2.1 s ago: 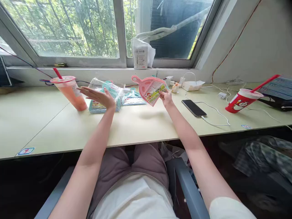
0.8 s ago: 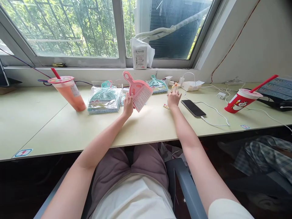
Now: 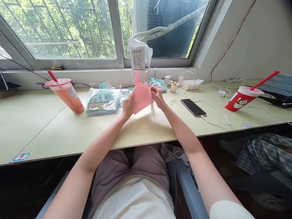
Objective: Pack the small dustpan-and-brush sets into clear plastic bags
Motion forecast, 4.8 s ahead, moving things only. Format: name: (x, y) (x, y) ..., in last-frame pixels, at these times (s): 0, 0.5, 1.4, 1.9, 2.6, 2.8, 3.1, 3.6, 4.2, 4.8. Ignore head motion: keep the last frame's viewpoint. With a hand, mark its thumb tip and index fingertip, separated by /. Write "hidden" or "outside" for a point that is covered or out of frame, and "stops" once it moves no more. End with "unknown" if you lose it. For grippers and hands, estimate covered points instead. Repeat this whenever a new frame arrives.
pink dustpan: (139, 103) (141, 109) (137, 105) (143, 105) (146, 115) (144, 114) (143, 115) (144, 104) (139, 101) (138, 101)
pink brush with white bristles: (151, 96) (166, 107) (165, 107) (144, 108) (145, 112) (144, 112) (143, 112) (143, 106) (139, 104) (138, 103)
colorful paper label card: (172, 103) (172, 103) (172, 103) (172, 103) (172, 103) (172, 103) (172, 103) (165, 105) (162, 106) (161, 104)
right hand: (144, 90)/(146, 92) (163, 99)/(167, 97) (165, 101)/(165, 100) (145, 101)/(148, 99) (142, 104)/(142, 102) (140, 104)/(142, 102) (140, 105)/(143, 102) (160, 98)/(165, 95) (160, 102)/(164, 101) (161, 100)/(160, 97)

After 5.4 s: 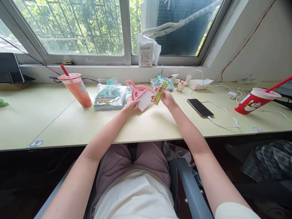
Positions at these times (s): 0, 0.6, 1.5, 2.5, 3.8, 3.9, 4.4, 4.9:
pink dustpan: (142, 94) (143, 94) (143, 93) (152, 86) (143, 96) (143, 96) (146, 97) (142, 95)
pink brush with white bristles: (143, 97) (143, 97) (144, 95) (153, 88) (144, 96) (144, 95) (147, 96) (144, 95)
colorful paper label card: (158, 95) (150, 99) (148, 99) (157, 91) (151, 97) (151, 96) (153, 98) (149, 96)
clear plastic bag: (110, 94) (110, 94) (110, 94) (110, 94) (116, 85) (116, 84) (114, 84) (120, 84)
left hand: (141, 100)/(140, 93) (143, 98)/(139, 95) (142, 101)/(139, 95) (129, 94)/(131, 89) (127, 93)/(129, 91) (126, 92)/(128, 91) (118, 89)/(122, 90) (129, 90)/(132, 90)
right hand: (158, 86)/(155, 87) (150, 96)/(154, 96) (154, 94)/(156, 94) (157, 93)/(160, 90) (152, 98)/(153, 94) (152, 98)/(153, 94) (154, 99)/(155, 95) (150, 99)/(152, 95)

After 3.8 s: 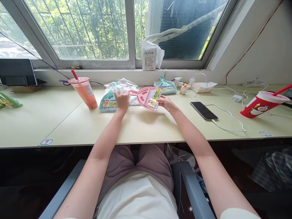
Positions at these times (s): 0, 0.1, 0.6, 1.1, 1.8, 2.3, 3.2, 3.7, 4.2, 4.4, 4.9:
pink dustpan: (147, 99) (147, 98) (150, 100) (146, 97) (147, 91) (147, 90) (150, 87) stops
pink brush with white bristles: (148, 98) (148, 98) (150, 98) (147, 97) (148, 93) (148, 92) (150, 89) stops
clear plastic bag: (121, 88) (121, 87) (120, 87) (125, 87) (133, 79) (141, 82) (150, 86) (151, 88) stops
left hand: (131, 95)/(133, 94) (130, 94)/(132, 93) (123, 92)/(126, 93) (134, 92)/(136, 92) (140, 91)/(131, 84) (139, 89)/(144, 89) (148, 97)/(151, 96) (151, 101)/(151, 97) (148, 97)/(147, 95) (152, 101)/(151, 98) (150, 102)/(149, 98)
right hand: (156, 100)/(157, 96) (156, 101)/(157, 97) (158, 102)/(158, 98) (154, 101)/(155, 97) (152, 98)/(156, 95) (152, 98)/(157, 95) (154, 95)/(159, 93) (154, 95)/(158, 92) (153, 95)/(157, 92) (155, 95)/(159, 90) (154, 97)/(162, 90)

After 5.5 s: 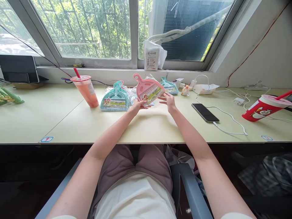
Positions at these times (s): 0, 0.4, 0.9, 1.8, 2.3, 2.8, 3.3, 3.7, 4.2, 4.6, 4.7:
pink dustpan: (149, 89) (150, 90) (150, 96) (150, 98) (151, 97) (151, 96) (151, 91) (150, 91) (151, 95) (148, 96) (147, 97)
pink brush with white bristles: (149, 91) (150, 91) (151, 96) (151, 98) (151, 97) (151, 97) (151, 92) (150, 93) (151, 96) (148, 98) (147, 98)
colorful paper label card: (152, 95) (153, 96) (154, 98) (153, 100) (154, 101) (153, 103) (152, 98) (150, 98) (152, 101) (149, 102) (147, 102)
clear plastic bag: (150, 91) (152, 92) (151, 96) (151, 98) (151, 98) (152, 97) (151, 92) (150, 93) (151, 96) (148, 98) (147, 98)
left hand: (148, 102)/(147, 96) (148, 102)/(146, 97) (146, 104)/(147, 100) (143, 103)/(145, 100) (148, 107)/(148, 104) (148, 104)/(148, 99) (145, 97)/(143, 97) (142, 97)/(141, 97) (146, 101)/(144, 99) (141, 103)/(138, 98) (139, 103)/(134, 94)
right hand: (163, 93)/(162, 92) (166, 94)/(170, 93) (169, 93)/(168, 92) (164, 98)/(164, 97) (162, 96)/(163, 97) (160, 99)/(162, 96) (160, 94)/(160, 94) (158, 95)/(157, 93) (158, 101)/(160, 99) (154, 104)/(157, 102) (152, 104)/(155, 103)

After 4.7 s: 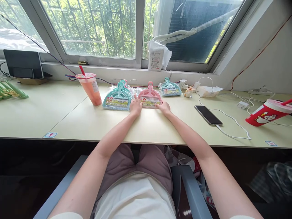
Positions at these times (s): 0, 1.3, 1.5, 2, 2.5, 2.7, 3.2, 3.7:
teal dustpan: (170, 88) (170, 88) (170, 88) (170, 91) (167, 89) (154, 80) (146, 91) (146, 92)
teal brush with blue bristles: (170, 89) (170, 89) (170, 89) (170, 91) (167, 89) (155, 81) (147, 92) (147, 93)
colorful paper label card: (171, 92) (171, 92) (171, 92) (173, 95) (166, 88) (162, 83) (151, 95) (151, 96)
clear plastic bag: (171, 89) (171, 89) (171, 89) (170, 91) (168, 89) (156, 80) (147, 91) (146, 93)
left hand: (141, 103)/(137, 94) (150, 104)/(151, 102) (149, 104)/(150, 103) (148, 104)/(150, 105) (151, 100)/(152, 101) (147, 91)/(150, 93) (143, 93)/(142, 91) (143, 95)/(141, 91)
right hand: (155, 104)/(158, 104) (162, 97)/(160, 95) (163, 97)/(162, 97) (165, 101)/(164, 96) (170, 90)/(170, 89) (156, 91)/(153, 90) (152, 100)/(151, 96) (156, 101)/(152, 102)

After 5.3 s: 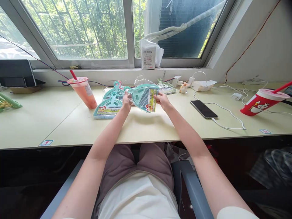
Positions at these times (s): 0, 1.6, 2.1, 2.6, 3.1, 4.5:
teal dustpan: (144, 97) (150, 91) (142, 93) (147, 95) (142, 94) (141, 97)
teal brush with blue bristles: (145, 98) (151, 93) (144, 96) (147, 98) (162, 96) (166, 94)
colorful paper label card: (152, 100) (156, 96) (170, 102) (174, 104) (174, 104) hidden
clear plastic bag: (136, 91) (112, 98) stops
left hand: (127, 88)/(132, 90) (144, 92)/(143, 91) (133, 92)/(133, 91) (142, 94)/(142, 91) (133, 90)/(136, 91) (130, 91)/(131, 92)
right hand: (151, 95)/(153, 93) (158, 91)/(160, 91) (174, 96)/(175, 93) (152, 93)/(150, 91) (160, 84)/(156, 90) (173, 89)/(172, 87)

